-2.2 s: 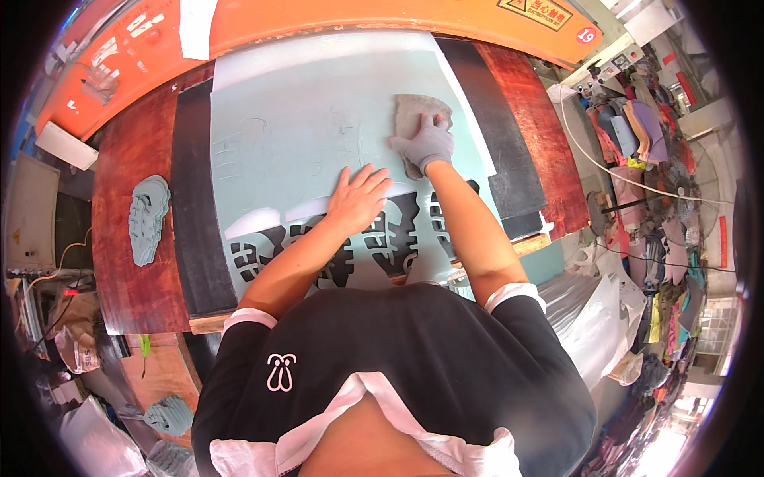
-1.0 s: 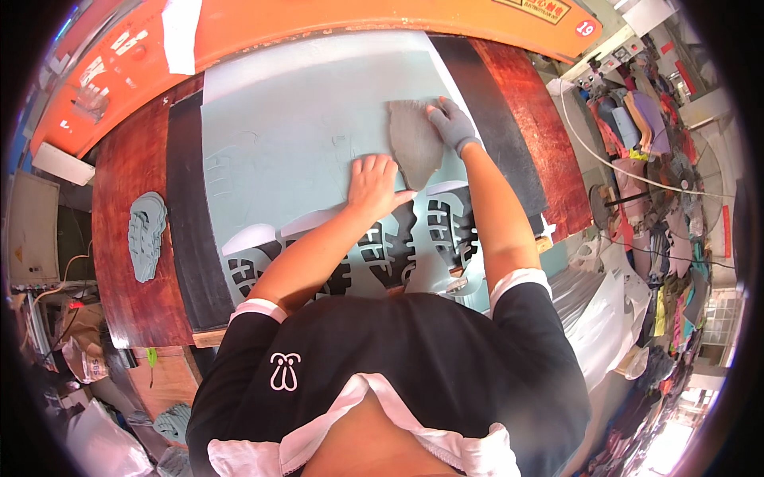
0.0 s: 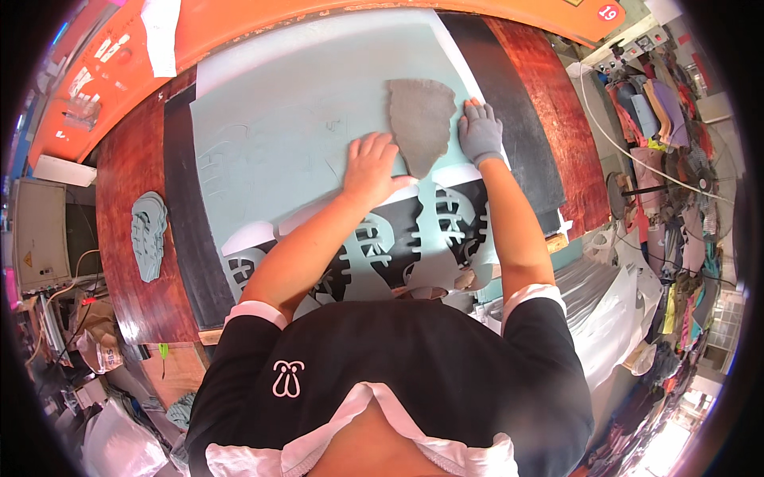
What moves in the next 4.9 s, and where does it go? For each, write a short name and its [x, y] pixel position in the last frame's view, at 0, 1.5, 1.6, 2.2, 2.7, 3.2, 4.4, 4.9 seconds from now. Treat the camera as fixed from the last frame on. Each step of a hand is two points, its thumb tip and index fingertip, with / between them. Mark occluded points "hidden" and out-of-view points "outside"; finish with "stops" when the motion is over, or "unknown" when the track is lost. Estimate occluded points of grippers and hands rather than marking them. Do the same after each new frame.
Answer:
grey metal cutting die: [420, 122] [421, 124] [423, 136] [423, 136] [423, 136] [423, 136] [423, 136] [420, 104]
red wooden sliding press table with cutting mats: [338, 165] [338, 165] [338, 165] [346, 166] [353, 198] [378, 225] [342, 185] [326, 144]
left hand: [409, 183]/[395, 150] [406, 187]/[394, 151] [396, 195]/[390, 163] [268, 320]/[254, 321] [240, 314]/[238, 324] [233, 310]/[230, 315] [222, 323]/[219, 332] [208, 319]/[204, 326]
right hand: [463, 120]/[468, 104] [438, 103]/[455, 84] [467, 126]/[483, 108] [529, 237]/[529, 240] [516, 221]/[517, 217] [519, 223]/[516, 220] [528, 249]/[527, 258] [429, 109]/[457, 79]

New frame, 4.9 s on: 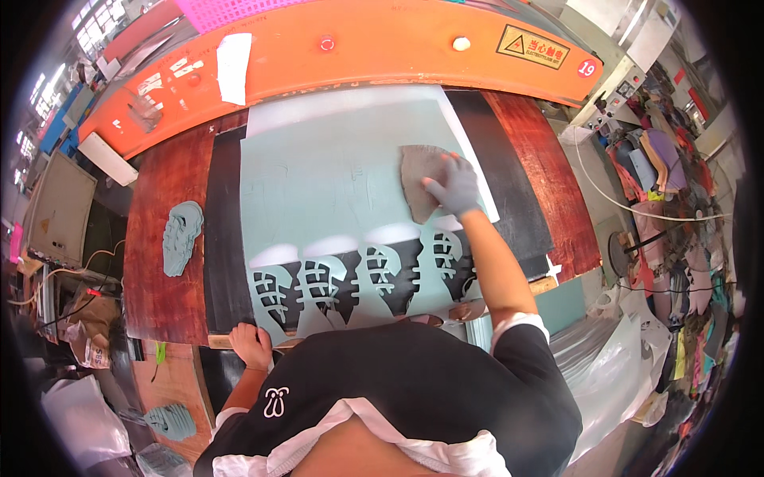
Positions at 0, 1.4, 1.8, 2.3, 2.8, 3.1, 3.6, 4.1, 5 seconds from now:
grey metal cutting die: [425, 179] [423, 172] [418, 124] [396, 126] [411, 161] stops
teal sheet with cut-outs: [355, 205] [355, 205] [355, 205] [355, 205] [360, 215] [371, 229] [355, 221] [352, 227] [328, 237]
left hand: [260, 328]/[256, 334] [448, 190]/[429, 154] [417, 129]/[429, 99] [386, 121]/[387, 92] [334, 174]/[320, 155] unknown
right hand: [430, 183]/[448, 160] [465, 190]/[470, 177] [458, 169]/[462, 157] [445, 150]/[449, 138] [468, 203]/[473, 188] [488, 237]/[493, 221] [469, 224]/[470, 231] [464, 245]/[465, 254] [441, 255]/[434, 266]

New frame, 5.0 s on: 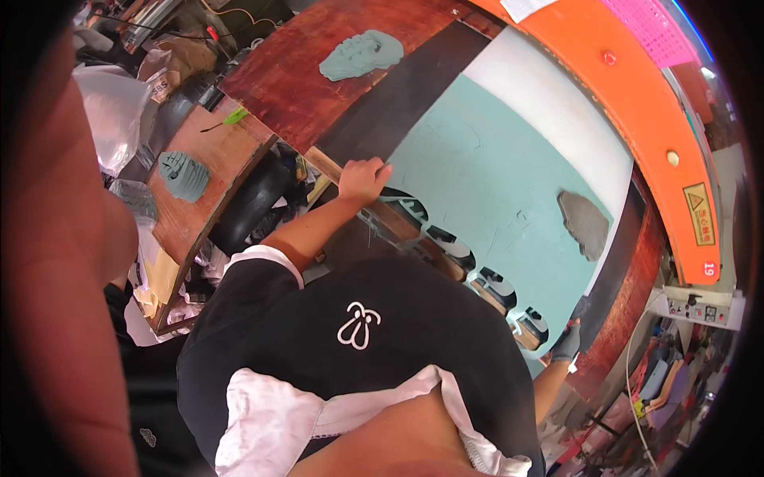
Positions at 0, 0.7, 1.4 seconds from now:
teal sheet with cut-outs: [489, 203] [498, 198] [515, 208]
left hand: [388, 171]/[377, 176] [397, 170]/[386, 174] [408, 172]/[395, 177]

